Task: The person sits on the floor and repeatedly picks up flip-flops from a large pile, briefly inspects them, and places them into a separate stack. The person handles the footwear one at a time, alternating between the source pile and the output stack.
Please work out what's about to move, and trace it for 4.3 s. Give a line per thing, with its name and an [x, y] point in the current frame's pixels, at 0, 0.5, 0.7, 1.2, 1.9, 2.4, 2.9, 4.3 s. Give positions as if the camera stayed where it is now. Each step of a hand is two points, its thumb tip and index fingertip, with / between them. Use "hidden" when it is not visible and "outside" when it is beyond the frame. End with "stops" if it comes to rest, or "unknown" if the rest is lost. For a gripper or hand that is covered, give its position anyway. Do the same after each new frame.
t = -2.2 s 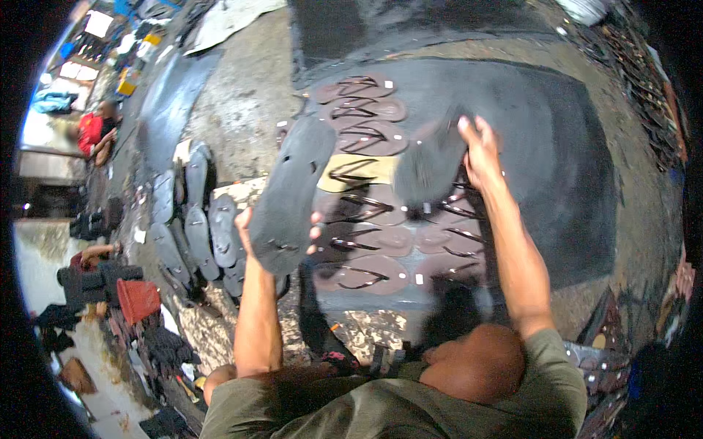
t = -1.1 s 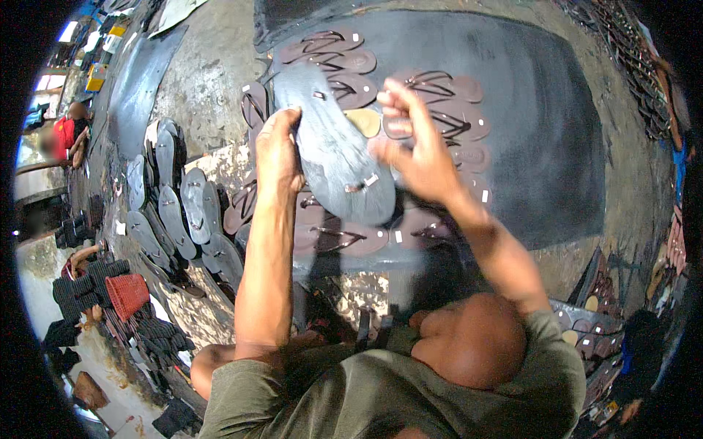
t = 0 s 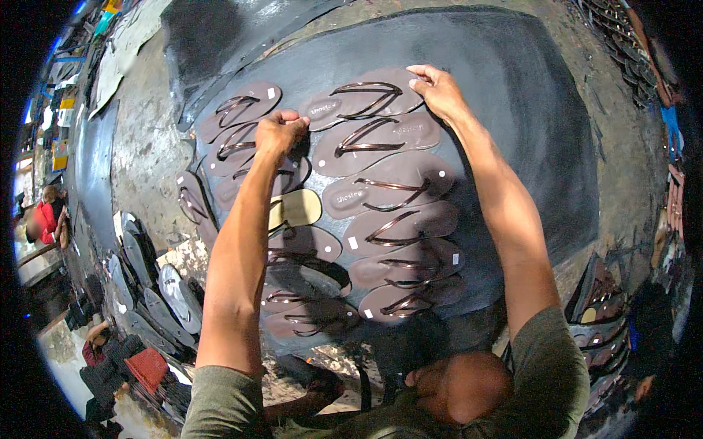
brown flip-flop with dark sole: [311, 274] [311, 274] [311, 274] [311, 270] [357, 57] [350, 69] [335, 61] [335, 61]
brown flip-flop with white sticker: [218, 296] [218, 296] [218, 296] [218, 296] [218, 296] [218, 296] [218, 296] [175, 331]
left hand: [309, 120]/[298, 123] [301, 143]/[285, 126] [209, 211]/[176, 228] [312, 276]/[299, 241] [287, 83]/[281, 78] [294, 90]/[284, 91] [301, 102]/[284, 95] [187, 344]/[159, 331]
right hand: [409, 84]/[407, 71] [438, 113]/[443, 94] [469, 147]/[475, 128] [423, 166]/[424, 141] [420, 47]/[430, 29] [393, 57]/[398, 46] [381, 64]/[388, 32] [303, 311]/[290, 285]

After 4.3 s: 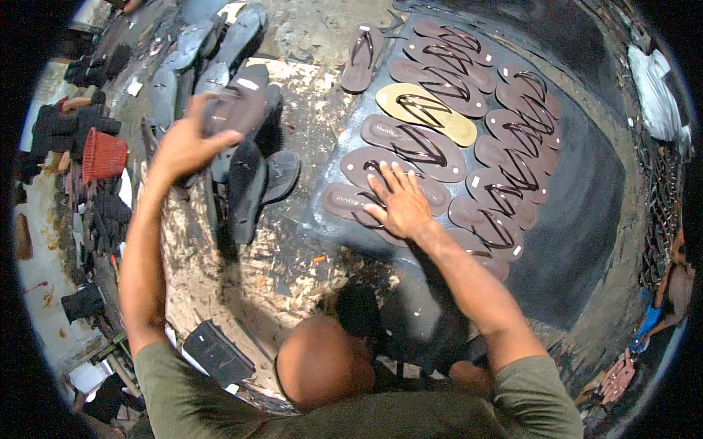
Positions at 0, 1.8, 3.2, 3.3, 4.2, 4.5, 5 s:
brown flip-flop with white sticker: [236, 108] [645, 292] [517, 283] stops
left hand: [236, 129]/[213, 94] [577, 259]/[594, 210] [476, 291]/[468, 295] [474, 292]/[467, 296] [492, 280]/[514, 257] [485, 224]/[493, 195] [235, 109]/[216, 102]
right hand: [368, 206]/[374, 176] [649, 283]/[653, 269] [543, 298]/[545, 286] [541, 297]/[543, 285] [534, 269]/[548, 263] [540, 280]/[550, 269] [571, 312]/[584, 305]

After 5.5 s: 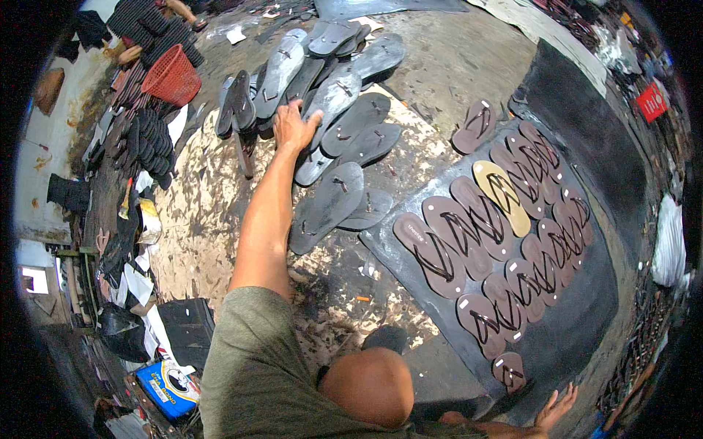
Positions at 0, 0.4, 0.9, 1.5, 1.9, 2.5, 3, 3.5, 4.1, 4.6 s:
brown flip-flop with dark sole: [242, 101] [236, 97] [195, 185] [280, 146] [568, 365] [534, 357] stops
brown flip-flop with white sticker: [475, 127] [475, 127] [475, 127] [475, 127] [475, 127] [475, 127] [475, 127] [498, 137] [589, 270] [574, 314]
left hand: [316, 115]/[295, 101] [255, 106]/[226, 110] [215, 196]/[196, 196] [281, 189]/[274, 177] [554, 335]/[549, 322] [512, 325]/[509, 315] [520, 172]/[508, 151] [471, 136]/[472, 119] [564, 270]/[553, 261] [563, 301]/[596, 293]
right hand: [561, 393]/[575, 386] [574, 385]/[592, 380] [580, 367]/[595, 360] [582, 368]/[593, 359] [568, 382]/[575, 368] [523, 369]/[533, 362] [531, 389]/[545, 385] [553, 394]/[565, 388] [573, 303]/[566, 295] [578, 349]/[595, 338]

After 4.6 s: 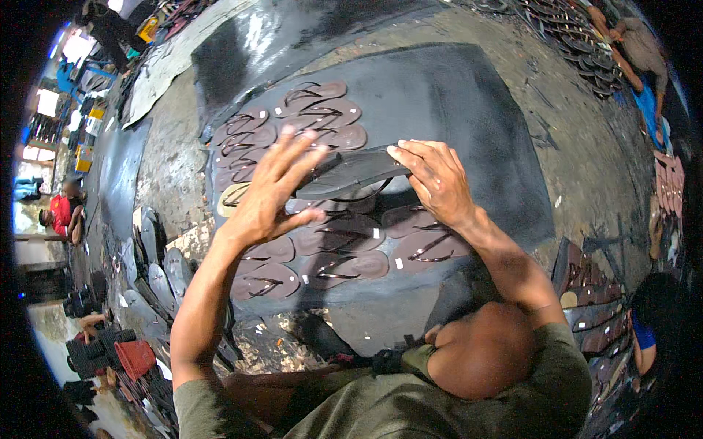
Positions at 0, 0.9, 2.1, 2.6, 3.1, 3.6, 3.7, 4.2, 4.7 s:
brown flip-flop with white sticker: [351, 173] [384, 178] [422, 186] [432, 181] stops
brown flip-flop with dark sole: hidden hidden hidden [210, 329] [237, 303] [323, 217] [357, 186] [413, 143] [272, 139]
left hand: [298, 209]/[304, 157] [290, 227]/[282, 166] [380, 197]/[368, 198] [191, 295]/[179, 298] [261, 329]/[223, 323] [301, 271]/[286, 223] [314, 245]/[323, 204] [372, 147]/[362, 150] [238, 164]/[231, 156]
right hand: [418, 172]/[400, 146] [444, 182]/[439, 165] [455, 178]/[461, 166] [502, 171]/[503, 165] [442, 163]/[440, 149] [332, 185]/[338, 168] [376, 152]/[382, 144] [460, 137]/[463, 129] [455, 134]/[452, 125]

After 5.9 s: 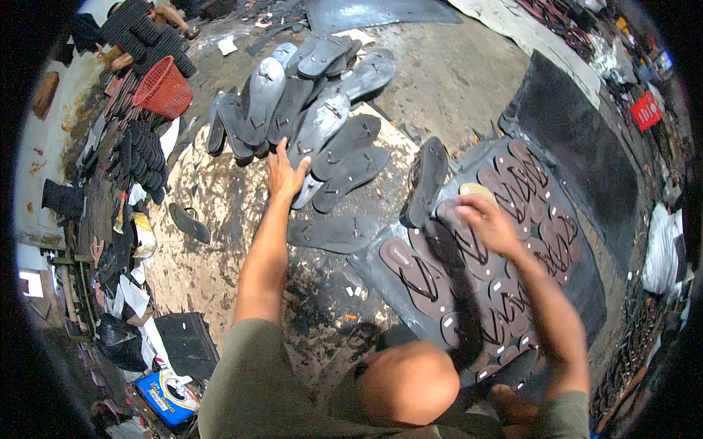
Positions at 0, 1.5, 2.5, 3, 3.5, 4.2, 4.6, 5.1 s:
brown flip-flop with dark sole: hidden [302, 131] [600, 268] [547, 334] stops
brown flip-flop with dark sole: hidden hidden hidden hidden hidden [378, 115] [484, 105] [573, 185]
flip-flop with dark sole: hidden hidden hidden hidden hidden [389, 127] [485, 130] [543, 305]
left hand: [309, 160]/[283, 138] [337, 138]/[318, 116] [578, 246]/[572, 238] [528, 315]/[521, 307] [523, 316]/[520, 311] [371, 125]/[354, 124] [464, 129]/[455, 126] [563, 194]/[555, 195]
right hand: [463, 213]/[461, 202] [539, 225]/[537, 218] [603, 297]/[607, 281] [541, 353]/[546, 345] [544, 351]/[551, 347] [570, 363]/[582, 356] [577, 285]/[585, 262] [544, 294]/[563, 266]

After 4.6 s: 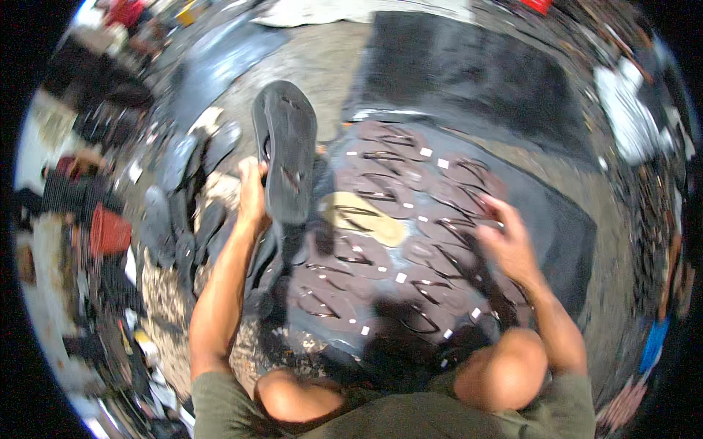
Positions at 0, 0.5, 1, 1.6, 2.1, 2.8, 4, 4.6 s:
brown flip-flop with dark sole: [265, 137] [408, 138] [534, 268] [520, 269] stops
flip-flop with dark sole: [290, 151] [454, 281] hidden hidden hidden hidden hidden hidden
brown flip-flop with dark sole: [178, 161] [178, 161] [178, 161] [178, 161] [178, 161] [178, 158] [498, 249] [540, 242]
left hand: [264, 168]/[262, 169] [400, 157]/[402, 160] [490, 254]/[485, 248] [483, 255]/[482, 250] [322, 174]/[316, 168] [191, 172]/[174, 165] [490, 230]/[482, 225] [228, 160]/[221, 158]
right hand: [488, 240]/[491, 207] [445, 270]/[465, 224] [551, 276]/[551, 266] [534, 283]/[540, 275] [549, 289]/[552, 285] [563, 303]/[571, 295] [538, 265]/[544, 259] [562, 298]/[564, 298]

